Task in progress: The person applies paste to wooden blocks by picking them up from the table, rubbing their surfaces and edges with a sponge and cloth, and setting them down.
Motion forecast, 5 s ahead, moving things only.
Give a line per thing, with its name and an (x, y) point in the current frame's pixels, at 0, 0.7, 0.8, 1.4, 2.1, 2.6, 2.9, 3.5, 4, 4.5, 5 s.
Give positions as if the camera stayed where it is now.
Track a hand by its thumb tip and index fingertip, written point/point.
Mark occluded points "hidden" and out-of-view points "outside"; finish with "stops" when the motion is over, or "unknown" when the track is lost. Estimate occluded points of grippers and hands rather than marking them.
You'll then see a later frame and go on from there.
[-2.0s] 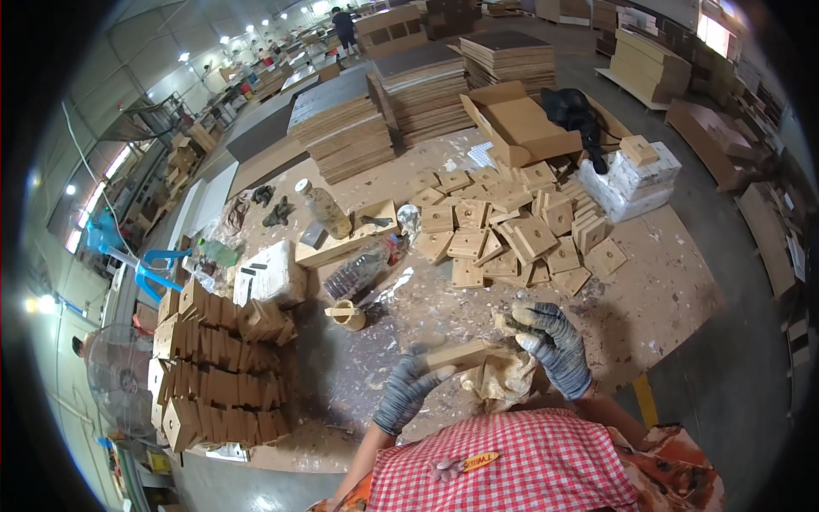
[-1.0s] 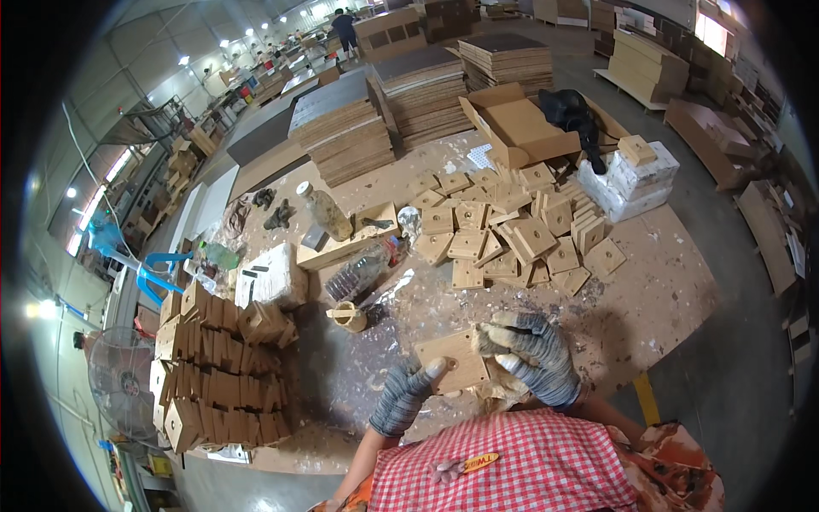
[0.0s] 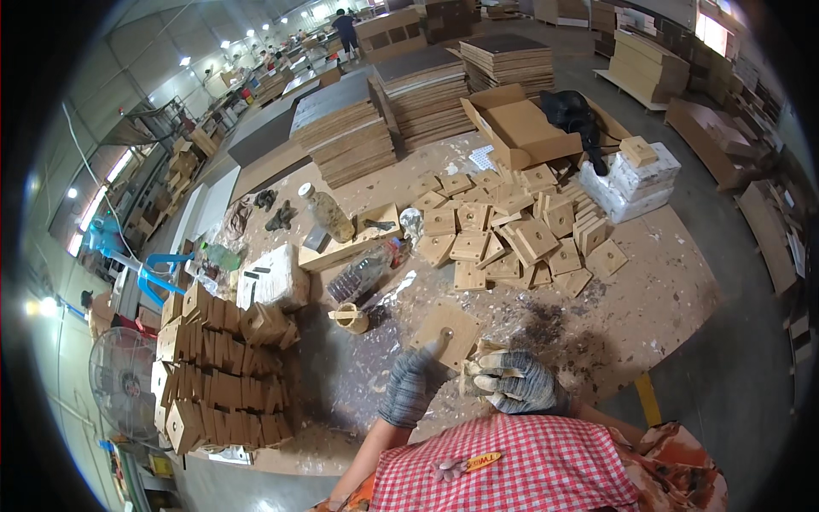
square wooden block with hole: (447, 335) (460, 341) (463, 345) (464, 331) (457, 336) (462, 341) (474, 350) (488, 358) (474, 346) (475, 349) (462, 366)
small paste-stained sponge: (473, 372) (501, 326) (503, 327) (465, 371) (518, 323) (499, 338) (521, 314) (521, 321) (515, 329) (524, 325) (521, 325)
left hand: (430, 342)/(437, 360) (446, 349)/(461, 344) (449, 353)/(462, 348) (446, 343)/(459, 345) (442, 349)/(453, 348) (438, 350)/(459, 351) (463, 365)/(467, 360) (469, 372)/(470, 350) (469, 364)/(434, 321) (470, 367)/(463, 338) (445, 367)/(461, 342)
right hand: (494, 395)/(475, 380) (517, 349)/(510, 328) (517, 348)/(513, 327) (486, 387)/(469, 372) (528, 345)/(533, 323) (514, 360)/(516, 339) (540, 327)/(528, 314) (539, 333)/(526, 323) (535, 340)/(515, 329) (538, 339)/(530, 318) (531, 342)/(534, 319)

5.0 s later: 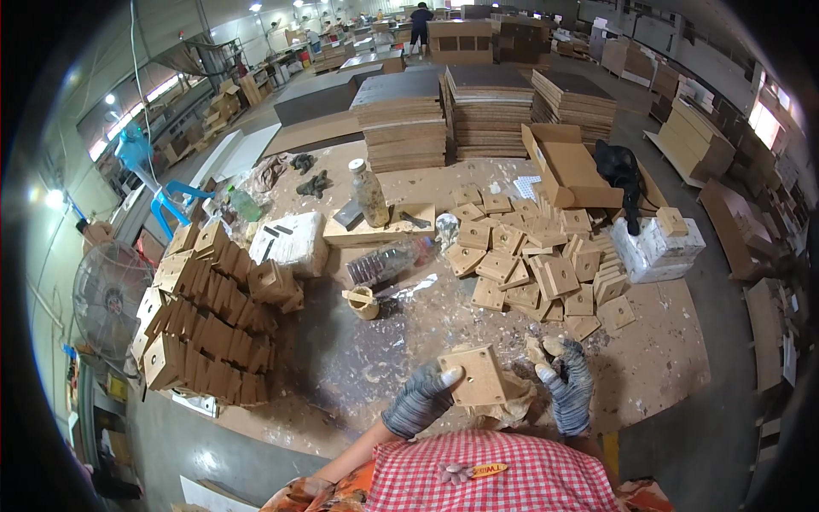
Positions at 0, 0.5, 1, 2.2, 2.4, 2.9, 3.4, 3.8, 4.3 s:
square wooden block with hole: (472, 376) (459, 381) (431, 373) (405, 380) (418, 382) (412, 379) stops
flat paste spatula: (356, 297) (356, 297) (356, 297) (354, 299) (359, 295) (355, 298) (384, 313) (437, 361) (433, 360)
left hand: (459, 372)/(474, 354) (438, 353)/(459, 353) (414, 350)/(447, 351) (410, 386)/(402, 371) (417, 391)/(413, 369) (416, 387)/(408, 374) stops
right hand: (540, 369)/(549, 349) (539, 374)/(548, 351) (540, 369)/(545, 356) (375, 306)/(376, 297) (375, 304)/(374, 296) (373, 297)/(370, 293) (399, 310)/(402, 315) (455, 358)/(460, 363) (449, 360)/(455, 358)

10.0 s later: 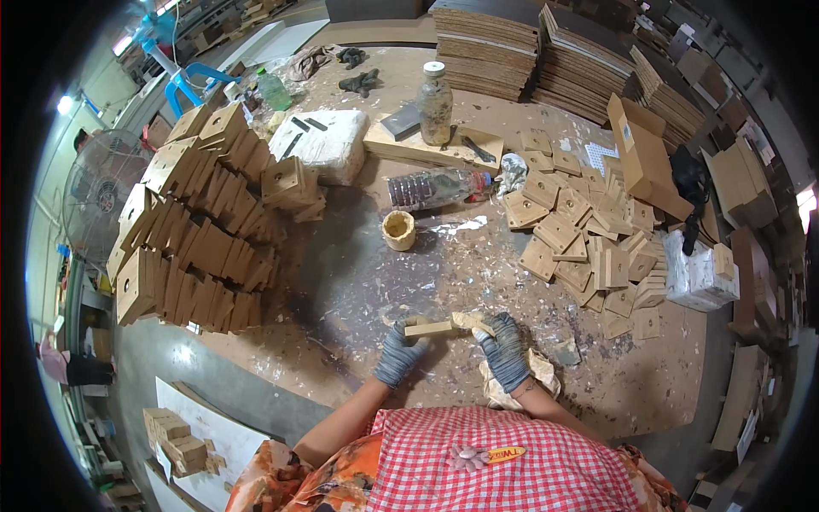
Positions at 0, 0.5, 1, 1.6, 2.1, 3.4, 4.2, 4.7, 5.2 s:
square wooden block with hole: (430, 329) (430, 329) (429, 328) (431, 329) (430, 329) (422, 328) (448, 350) stops
crumpled cream cloth: (525, 381) (525, 381) (525, 381) (525, 381) (525, 381) (518, 384) (482, 354) (485, 355) (488, 359)
flat paste spatula: (470, 321) (463, 324) (468, 317) (465, 327) (463, 326) (401, 221) stops
left hand: (429, 338)/(424, 323) (429, 337)/(425, 323) (430, 336)/(425, 323) (431, 337)/(426, 323) (430, 336)/(426, 324) (424, 338)/(417, 322) (448, 362)/(445, 344) (456, 361)/(453, 344) (451, 360)/(451, 352)
right hand: (477, 333)/(478, 321) (473, 332)/(475, 321) (475, 329)/(476, 317) (481, 333)/(475, 329) (476, 332)/(475, 330) (533, 364)/(543, 349) (474, 333)/(473, 322) (477, 333)/(475, 321) (479, 337)/(473, 330)

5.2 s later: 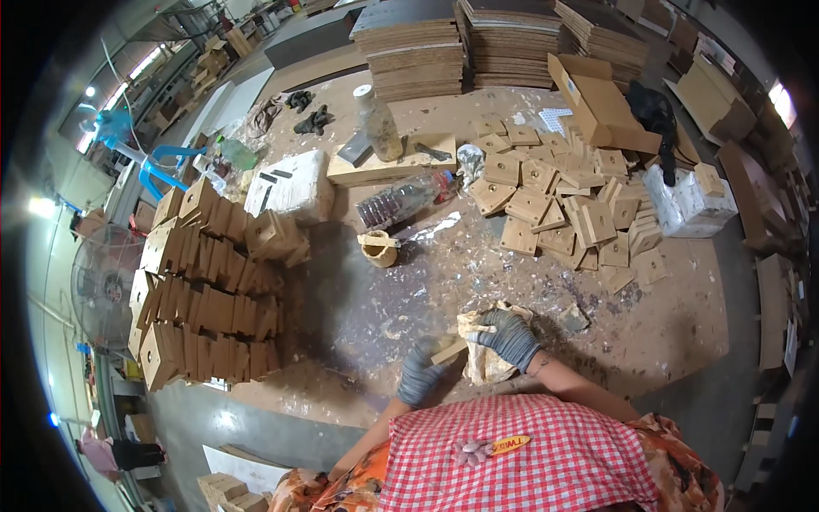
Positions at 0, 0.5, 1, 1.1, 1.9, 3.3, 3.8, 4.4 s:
square wooden block with hole: (449, 351) (452, 330) (458, 329) (466, 337) (471, 331) (269, 238) (267, 230) (267, 230)
small paste-stained sponge: (573, 317) (573, 317) (573, 317) (573, 317) (573, 317) hidden (578, 317) (572, 300)
crumpled cream cloth: (490, 346) (504, 353) (502, 350) (493, 370) (478, 349) stops
left hand: (454, 355)/(453, 348) (454, 355)/(457, 350) (460, 360)/(464, 357) (470, 366)/(473, 362) (448, 339)/(442, 318) (259, 236)/(255, 231) (296, 283)/(306, 273) (358, 360)/(365, 370)
right hand: (479, 327)/(472, 323) (502, 328)/(497, 317) (498, 326)/(496, 317) (491, 339)/(485, 333) (504, 333)/(496, 321) (516, 332)/(517, 316) (572, 331)/(578, 313) (575, 316)/(575, 313)

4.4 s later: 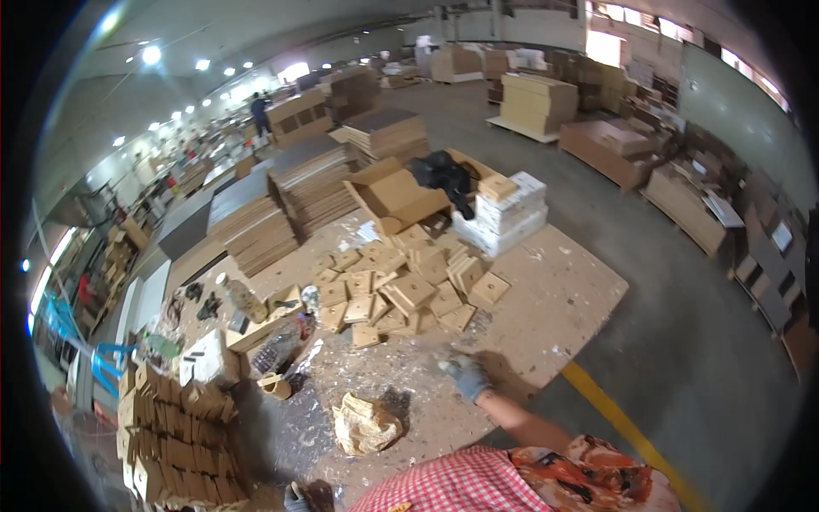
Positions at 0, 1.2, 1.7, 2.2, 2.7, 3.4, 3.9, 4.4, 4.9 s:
small paste-stained sponge: (444, 356) (495, 368) (495, 369) (499, 368) (503, 362) (368, 375) (288, 423) (276, 435) (280, 448)
left hand: (300, 475)/(310, 481) (304, 484)/(310, 493) (301, 484)/(311, 494) (308, 485)/(317, 495) (307, 485)/(319, 492) (329, 452)/(317, 436) (316, 430)/(288, 419) (298, 444)/(297, 430) (304, 459)/(300, 438)
right hand: (443, 366)/(446, 364) (507, 372)/(512, 369) (505, 373)/(509, 373) (511, 371)/(513, 371) (513, 365)/(516, 365) (400, 368)/(393, 382) (325, 421)/(326, 434) (290, 377)/(287, 366) (284, 370)/(287, 366)

